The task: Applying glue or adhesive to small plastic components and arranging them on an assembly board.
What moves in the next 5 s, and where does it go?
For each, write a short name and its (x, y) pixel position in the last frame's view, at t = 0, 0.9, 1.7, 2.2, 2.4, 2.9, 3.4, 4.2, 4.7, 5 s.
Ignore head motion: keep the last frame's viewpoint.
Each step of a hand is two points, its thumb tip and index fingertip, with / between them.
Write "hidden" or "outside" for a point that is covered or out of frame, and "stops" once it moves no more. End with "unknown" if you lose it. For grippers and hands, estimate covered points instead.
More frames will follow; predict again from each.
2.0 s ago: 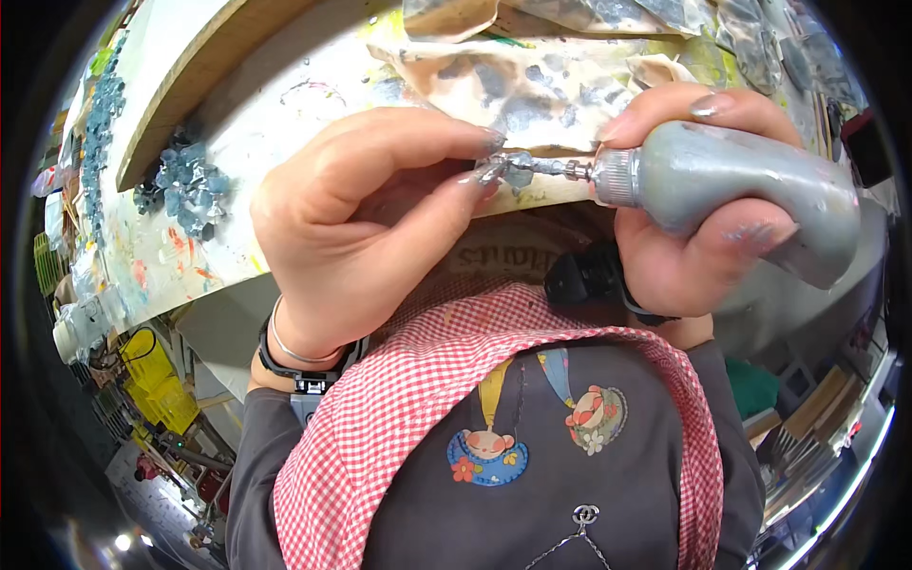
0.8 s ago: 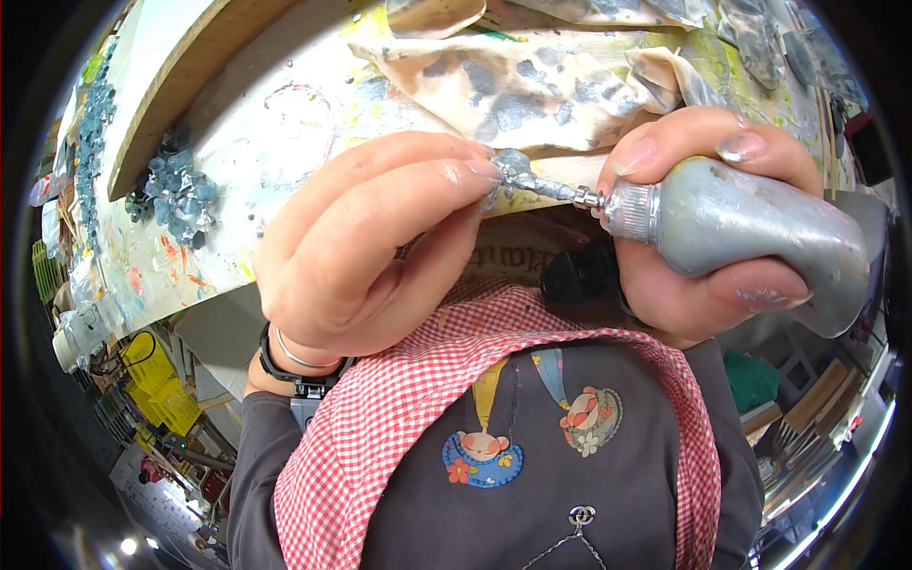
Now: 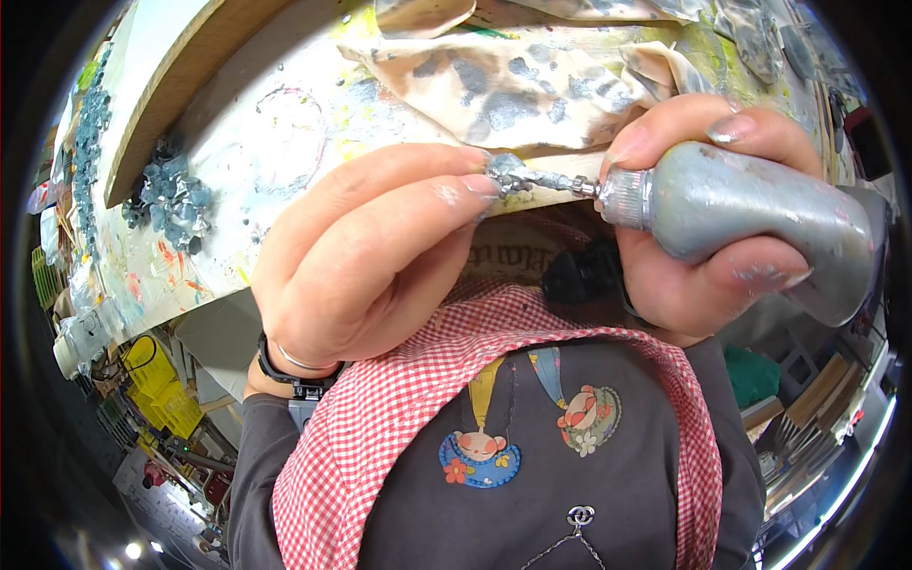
gray squeeze bottle with needle tip: (741, 208) (760, 235) (737, 217) (737, 198) (739, 184) (744, 225) (770, 227) (771, 233) (750, 199) (754, 224)
small blue-gray plastic component: (506, 172) (495, 178) (502, 175) (500, 175) (503, 176) (507, 184) (506, 182) (486, 165) (489, 169) (492, 170)
left hand: (446, 198)/(472, 179) (427, 199)/(440, 163) (429, 198)/(434, 155) (430, 200)/(446, 158) (437, 199)/(454, 163) (443, 200)/(462, 159) (432, 196)/(432, 154) (430, 185)/(416, 154) (443, 201)/(420, 171) (439, 201)/(433, 172)
right hand: (812, 307)/(766, 114) (818, 348)/(805, 162) (808, 314)/(778, 123) (814, 314)/(745, 100) (825, 300)/(756, 103) (815, 311)/(787, 122) (838, 337)/(839, 140) (820, 341)/(806, 148) (815, 309)/(742, 97) (810, 332)/(803, 181)

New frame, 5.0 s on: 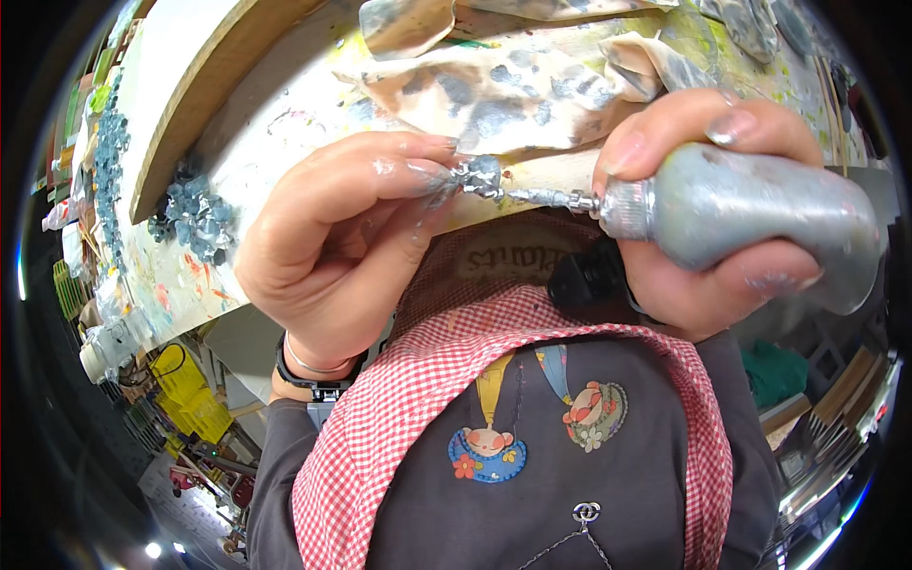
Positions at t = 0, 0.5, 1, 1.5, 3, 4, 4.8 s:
gray squeeze bottle with needle tip: (741, 208) (752, 225) (764, 226) (733, 183) (731, 217) (720, 195) (726, 211)
small blue-gray plastic component: (479, 177) (477, 179) (481, 173) (497, 191) (498, 185) (496, 186) (490, 191)
left hand: (434, 209)/(419, 183) (430, 201)/(414, 163) (439, 202)/(431, 157) (440, 189)/(443, 165) (447, 215)/(454, 185) (455, 219)/(457, 188) (438, 201)/(439, 172)
right hand: (813, 322)/(788, 155) (812, 337)/(782, 138) (822, 346)/(793, 140) (832, 295)/(748, 86) (793, 341)/(748, 115) (794, 294)/(739, 111) (803, 331)/(759, 130)

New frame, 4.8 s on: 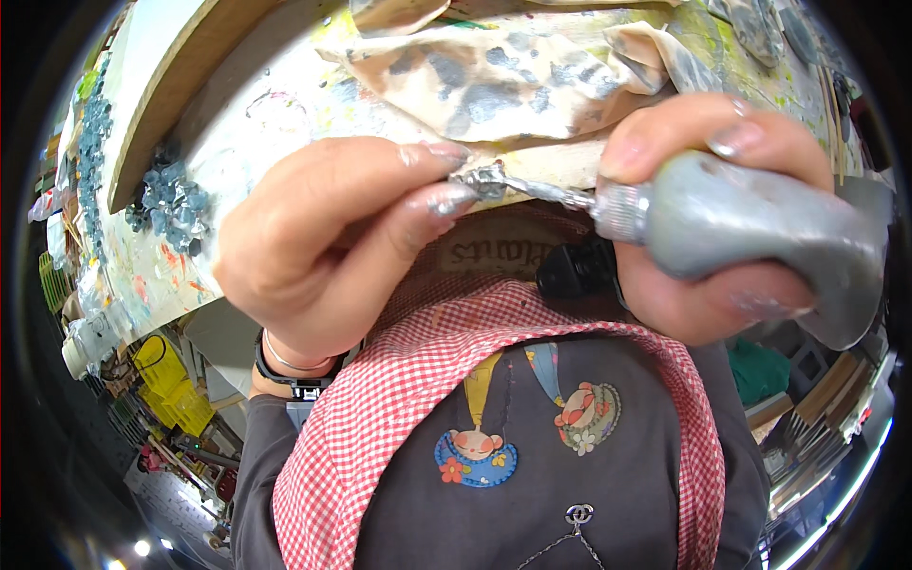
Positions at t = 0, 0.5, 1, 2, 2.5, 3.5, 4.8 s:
gray squeeze bottle with needle tip: (741, 217) (730, 220) (735, 215) (735, 187) (756, 219) (746, 181) (750, 219)
small blue-gray plastic component: (484, 181) (489, 175) (485, 180) (480, 178) (478, 177) (477, 159) (481, 192)
left hand: (426, 190)/(430, 157) (436, 169)/(435, 149) (428, 174)/(433, 153) unknown
right hand: (809, 344)/(784, 137) (764, 366)/(744, 124) (798, 337)/(777, 124) (807, 323)/(731, 98) (823, 322)/(811, 125) (830, 321)/(795, 123) (828, 341)/(834, 159)

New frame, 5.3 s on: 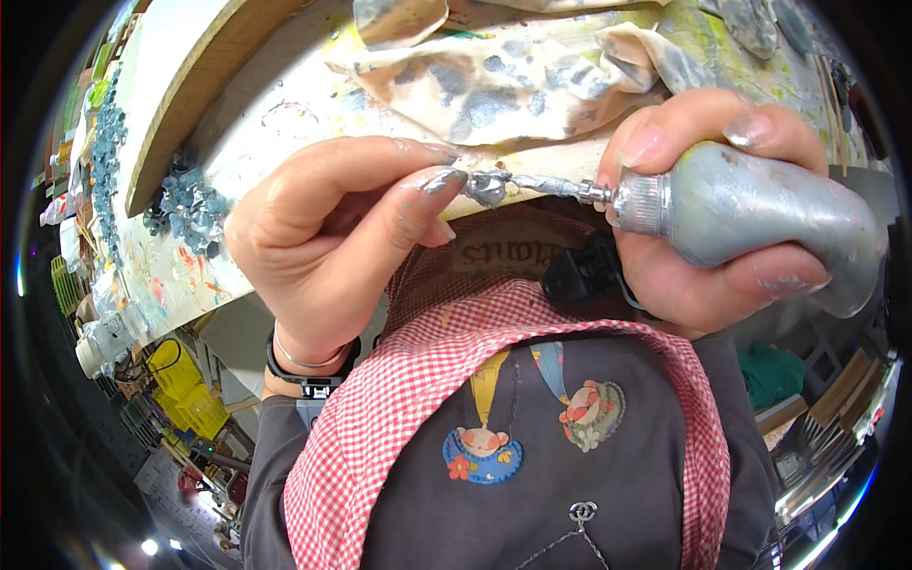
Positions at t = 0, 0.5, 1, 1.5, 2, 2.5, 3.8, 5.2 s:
gray squeeze bottle with needle tip: (747, 208) (833, 232) (827, 204) (826, 198) (828, 209) (831, 210) (787, 218) (709, 200)
small blue-gray plastic component: (486, 187) outside outside outside hidden hidden hidden hidden
small blue-gray plastic component: hidden hidden hidden hidden hidden hidden (238, 151) (453, 190)
left hand: (420, 183)/(423, 162) outside outside outside outside outside (241, 162)/(238, 118) (412, 210)/(415, 176)
right hand: (830, 314)/(794, 137) (859, 277)/(831, 183) (852, 235)/(822, 158) (853, 234)/(815, 152) (852, 245)/(810, 156) (862, 246)/(824, 150) (828, 266)/(770, 149) (793, 287)/(685, 79)

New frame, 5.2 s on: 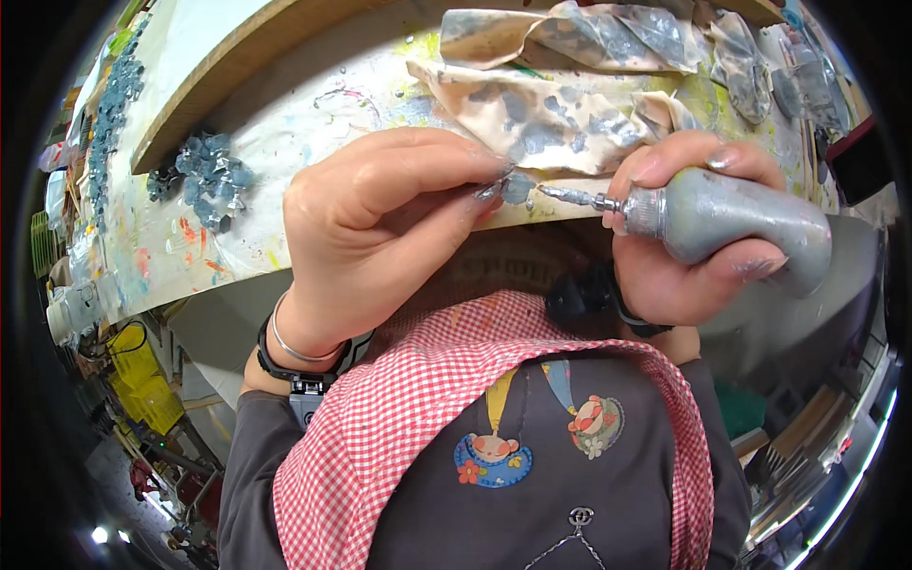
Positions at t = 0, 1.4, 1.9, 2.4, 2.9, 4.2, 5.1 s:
gray squeeze bottle with needle tip: (730, 218) hidden (706, 227) (714, 229) (706, 227) stops
small blue-gray plastic component: (514, 187) (521, 198) (520, 198) (528, 205) (526, 201) stops
left hand: (468, 199)/(486, 167) (456, 214)/(484, 178) (435, 219)/(472, 163) (444, 217)/(491, 141) (442, 216)/(488, 139) (466, 212)/(483, 180) (474, 215)/(491, 188)

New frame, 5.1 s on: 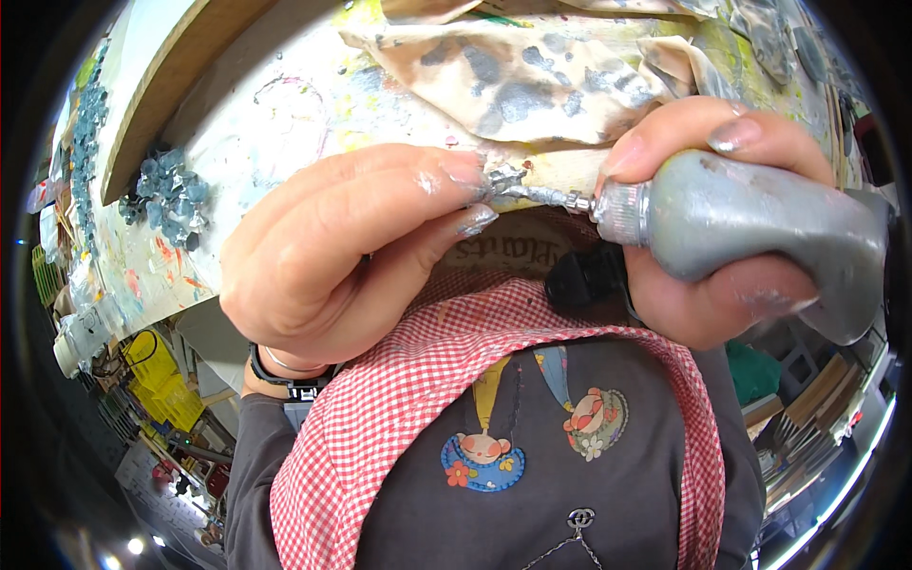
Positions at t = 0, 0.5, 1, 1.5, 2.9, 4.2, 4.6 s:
gray squeeze bottle with needle tip: (741, 218) (754, 217) (746, 215) (752, 213) (778, 247) (783, 240) (751, 240)
left hand: (443, 204)/(454, 174) (439, 211)/(450, 176) (431, 207)/(434, 173) (424, 205)/(433, 171) (434, 206)/(427, 178) (431, 202)/(420, 169) (430, 201)/(422, 168)
right hand: (801, 329)/(771, 118) (825, 316)/(785, 117) (822, 311)/(772, 131) (819, 311)/(789, 112) (829, 350)/(812, 145) (838, 333)/(832, 150) (789, 357)/(807, 165)

